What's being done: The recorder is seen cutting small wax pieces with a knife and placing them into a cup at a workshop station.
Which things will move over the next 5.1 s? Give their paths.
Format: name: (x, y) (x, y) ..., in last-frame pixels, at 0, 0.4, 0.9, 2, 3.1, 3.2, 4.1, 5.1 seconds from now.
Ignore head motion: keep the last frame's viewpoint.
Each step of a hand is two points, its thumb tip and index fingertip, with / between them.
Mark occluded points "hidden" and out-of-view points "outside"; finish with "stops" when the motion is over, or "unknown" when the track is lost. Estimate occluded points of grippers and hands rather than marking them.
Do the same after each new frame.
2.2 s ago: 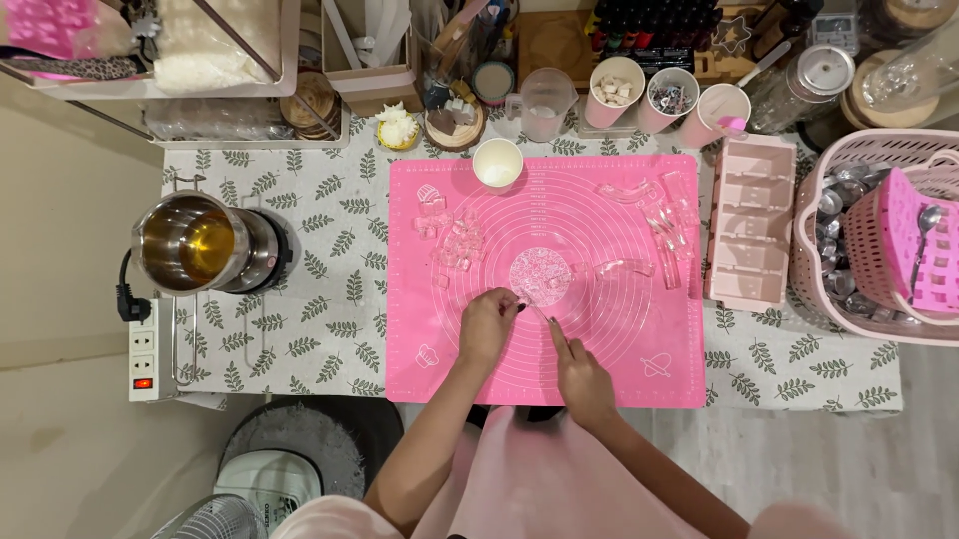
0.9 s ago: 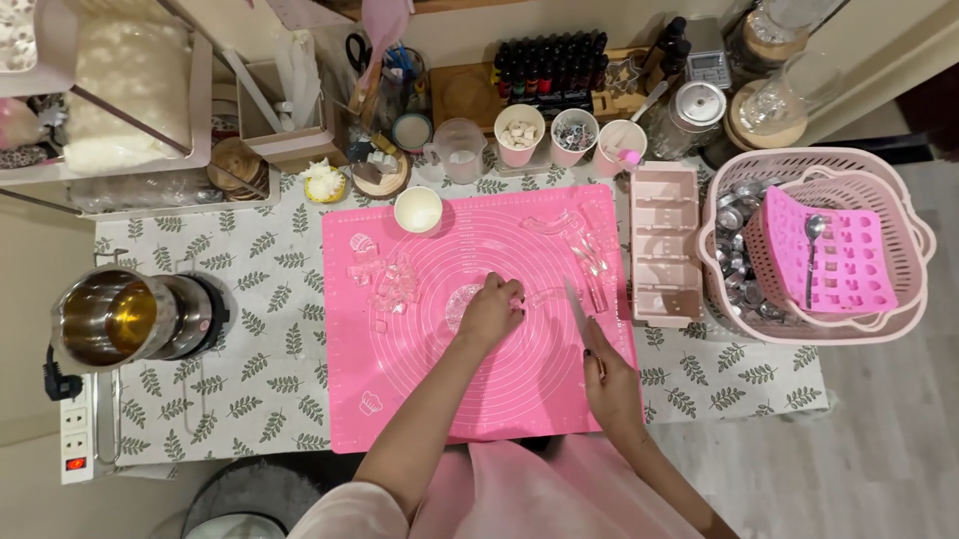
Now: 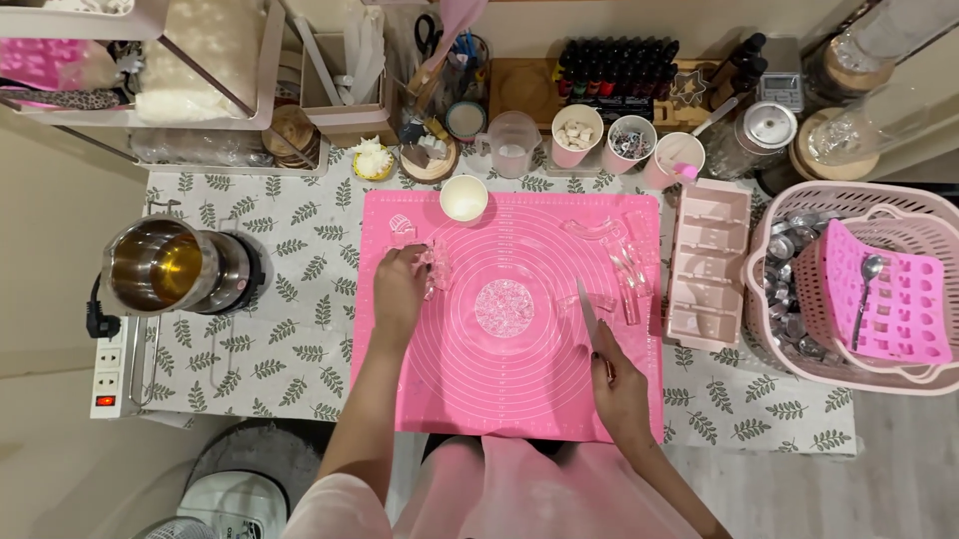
small kitchen knife: (592, 325) (596, 321) (592, 323) (653, 326) (535, 326) (532, 327) (529, 333) (510, 331)
clear wax strip: (584, 301) (584, 301) (584, 301) (600, 316) (497, 309) (496, 309) (493, 315) (487, 317)
left hand: (422, 266)/(421, 248) (540, 315)/(542, 300) (414, 260)/(412, 252) (600, 325)/(592, 328) (479, 323)/(476, 301) (478, 324)/(471, 301) (479, 326)/(471, 306) (475, 327)/(469, 312)
right hand: (599, 360)/(605, 325) (600, 357)/(611, 319) (595, 359)/(607, 324) (647, 357)/(659, 325) (544, 358)/(539, 322) (542, 359)/(536, 323) (535, 364)/(534, 328) (516, 365)/(515, 329)

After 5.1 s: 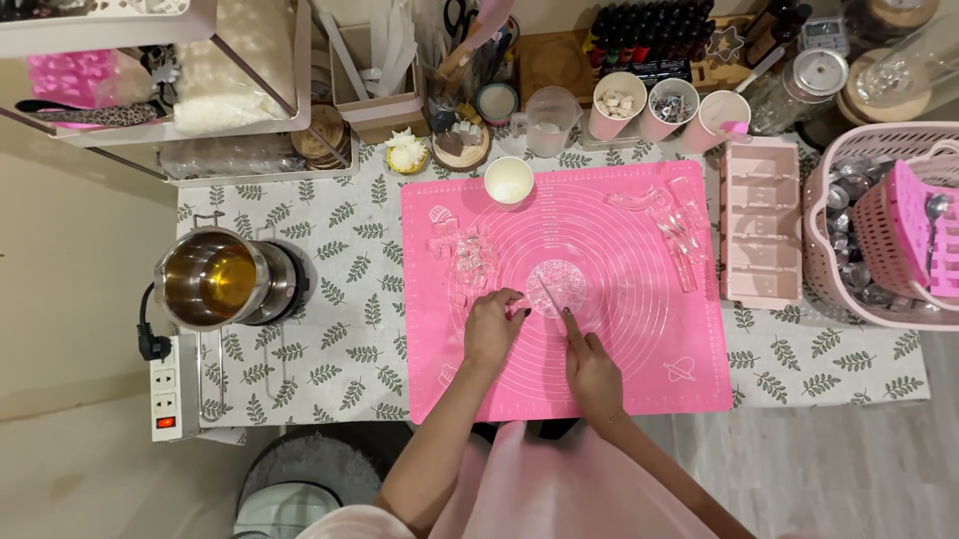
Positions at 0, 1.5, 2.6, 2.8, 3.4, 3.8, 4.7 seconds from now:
small kitchen knife: (562, 313) (539, 318) (580, 311) (597, 309) (622, 306) (629, 296) (628, 291)
left hand: (526, 312)/(518, 297) (518, 313)/(511, 300) (524, 301)/(516, 289) (556, 311)/(537, 273) (565, 295)/(556, 276) (494, 254)/(473, 234) (567, 304)/(569, 290)
right hand: (572, 347)/(567, 310) (550, 352)/(545, 315) (582, 338)/(587, 302) (603, 336)/(610, 303) (629, 333)/(633, 301) (637, 320)/(636, 291) (637, 315)/(636, 288)

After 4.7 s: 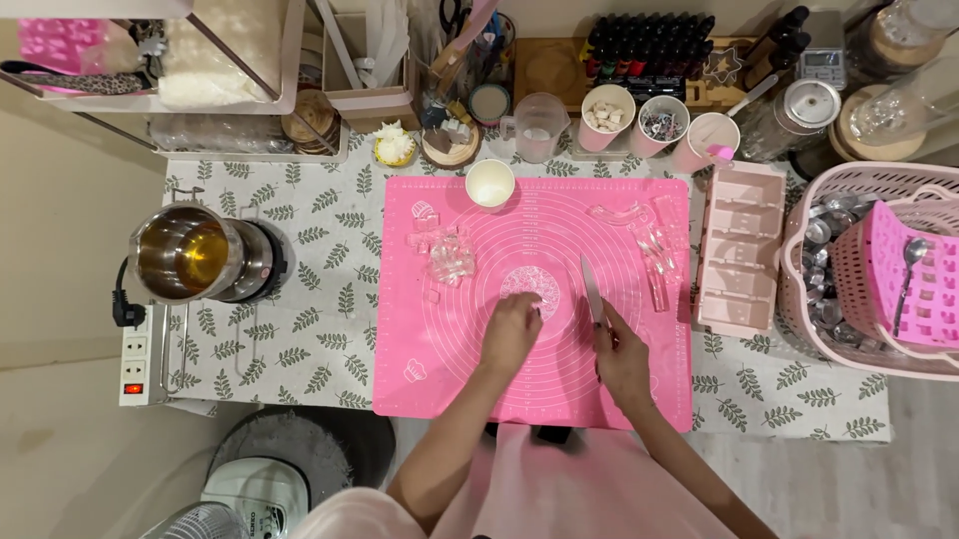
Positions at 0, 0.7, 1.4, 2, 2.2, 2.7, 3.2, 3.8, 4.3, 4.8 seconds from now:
small kitchen knife: (596, 305) (582, 304) (675, 310) (678, 295) (684, 292) (672, 303) (591, 309) (556, 298) (577, 302) (541, 302)
curved clear wax strip: (616, 214) (616, 214) (616, 214) (608, 231) (608, 234) (602, 259) (538, 293) (531, 293) (527, 305) (524, 302)
left hand: (534, 313)/(538, 300) (449, 290)/(428, 268) (617, 229)/(624, 191) (609, 238)/(599, 228) (615, 257)/(606, 231) (596, 256)/(606, 266) (538, 310)/(532, 285) (516, 314)/(509, 299) stops
right hand: (602, 330)/(605, 302) (589, 328)/(590, 299) (672, 343)/(683, 314) (678, 325)/(679, 303) (681, 320)/(680, 297) (670, 329)/(668, 309) (601, 340)/(599, 303) (576, 335)/(562, 295) (585, 340)/(580, 300) (558, 340)/(547, 301)

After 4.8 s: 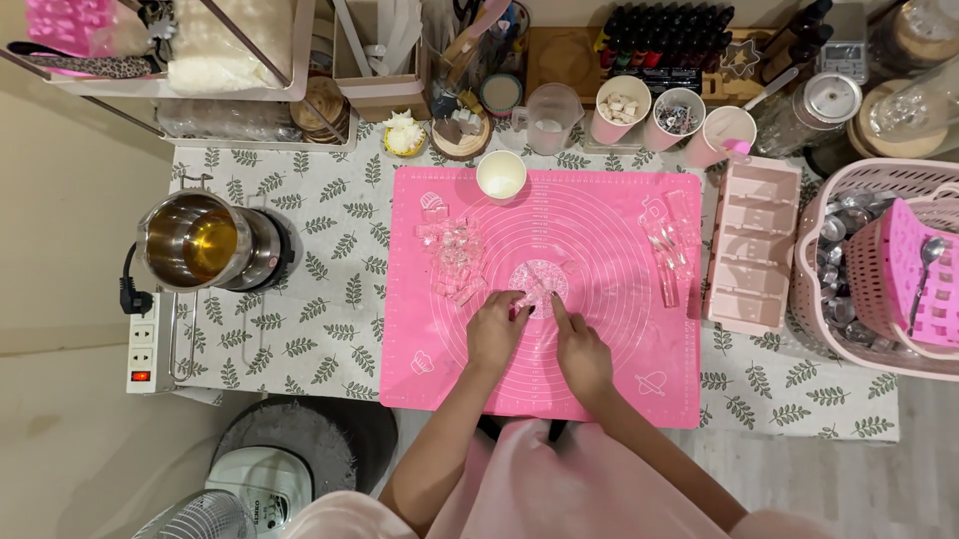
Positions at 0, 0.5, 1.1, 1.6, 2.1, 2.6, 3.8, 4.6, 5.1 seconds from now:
small kitchen knife: (551, 298) (564, 310) (553, 319) (541, 316) (541, 313) (572, 320) (630, 306) (647, 311) (709, 319)
left hand: (526, 308)/(519, 297) (528, 309)/(517, 297) (519, 308)/(513, 299) (524, 312)/(512, 298) (521, 310)/(513, 300) (513, 310)/(512, 300) (575, 277)/(575, 261) (504, 233)/(495, 214) (657, 266)/(676, 226)
right hand: (567, 336)/(558, 296) (577, 346)/(570, 310) (570, 362)/(561, 321) (555, 353)/(550, 318) (554, 350)/(547, 311) (577, 354)/(574, 318) (638, 335)/(641, 303) (649, 335)/(656, 300) (705, 351)/(723, 317)

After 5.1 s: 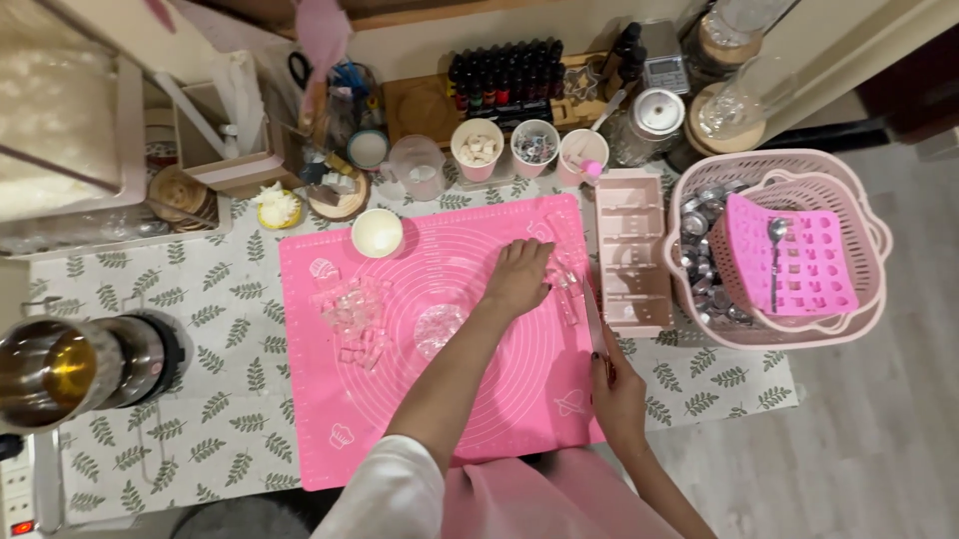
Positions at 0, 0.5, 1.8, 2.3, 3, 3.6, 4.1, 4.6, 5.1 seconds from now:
small kitchen knife: (596, 329) (608, 325) (499, 333) (482, 325) (479, 344) (484, 352) (457, 343) (505, 348) (527, 339)
clear wax strip: (562, 271) (559, 277) (456, 320) (455, 324) (449, 328) (447, 329) (441, 331) hidden hidden
left hand: (546, 286)/(553, 244) (542, 280)/(546, 263) (454, 341)/(434, 324) (446, 348)/(435, 335) (444, 352)/(431, 332) (442, 346)/(432, 336) (439, 344)/(432, 338) (445, 339)/(436, 328) (492, 335)/(478, 296)
right hand: (599, 362)/(609, 325) (613, 357)/(620, 320) (516, 366)/(504, 329) (502, 361)/(484, 323) (493, 375)/(480, 342) (497, 386)/(486, 351) (478, 377)/(462, 341) (511, 381)/(507, 344) (536, 371)/(536, 334)

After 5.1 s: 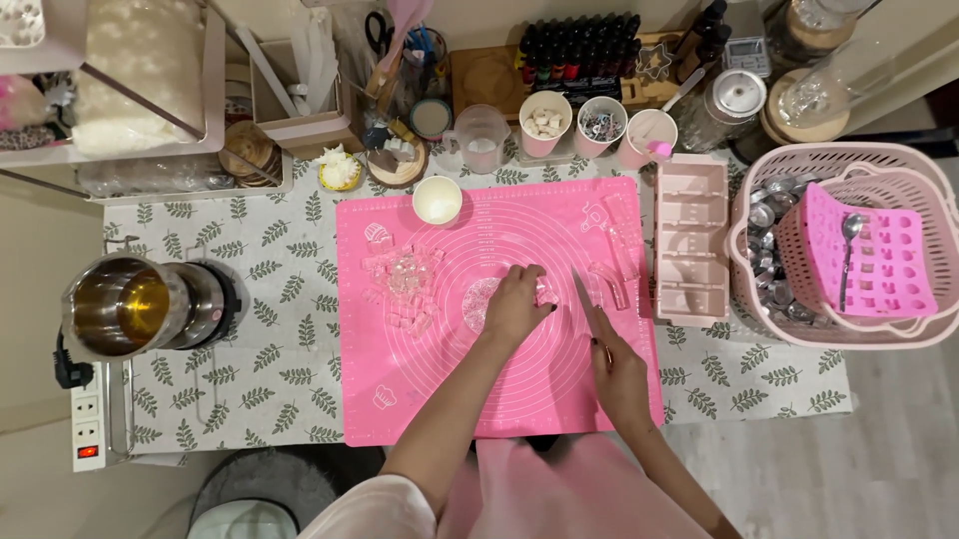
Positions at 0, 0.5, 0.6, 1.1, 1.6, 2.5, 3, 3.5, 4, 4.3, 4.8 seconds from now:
small kitchen knife: (590, 314) (593, 303) (586, 303) (562, 308) (669, 306) (595, 296) (533, 302) (538, 300) (522, 304) (513, 305) (520, 311)
clear wax strip: (614, 284) (614, 284) (614, 284) (614, 284) (614, 284) (509, 289) (496, 289) (493, 291) (490, 297) (487, 300) (483, 302)
left hand: (552, 308)/(541, 269) (542, 311)/(534, 293) (491, 287)/(482, 269) (427, 277)/(411, 252) (606, 281)/(614, 252) (503, 305)/(497, 293) (477, 309)/(472, 301) stops
right hand: (597, 346)/(600, 309) (602, 337)/(603, 300) (595, 335)/(594, 299) (577, 341)/(573, 306) (668, 341)/(680, 303) (602, 326)/(605, 289) (553, 334)/(538, 301) (549, 333)/(540, 301) (538, 335)/(523, 303) (527, 333)/(514, 302) (533, 343)/(524, 310)

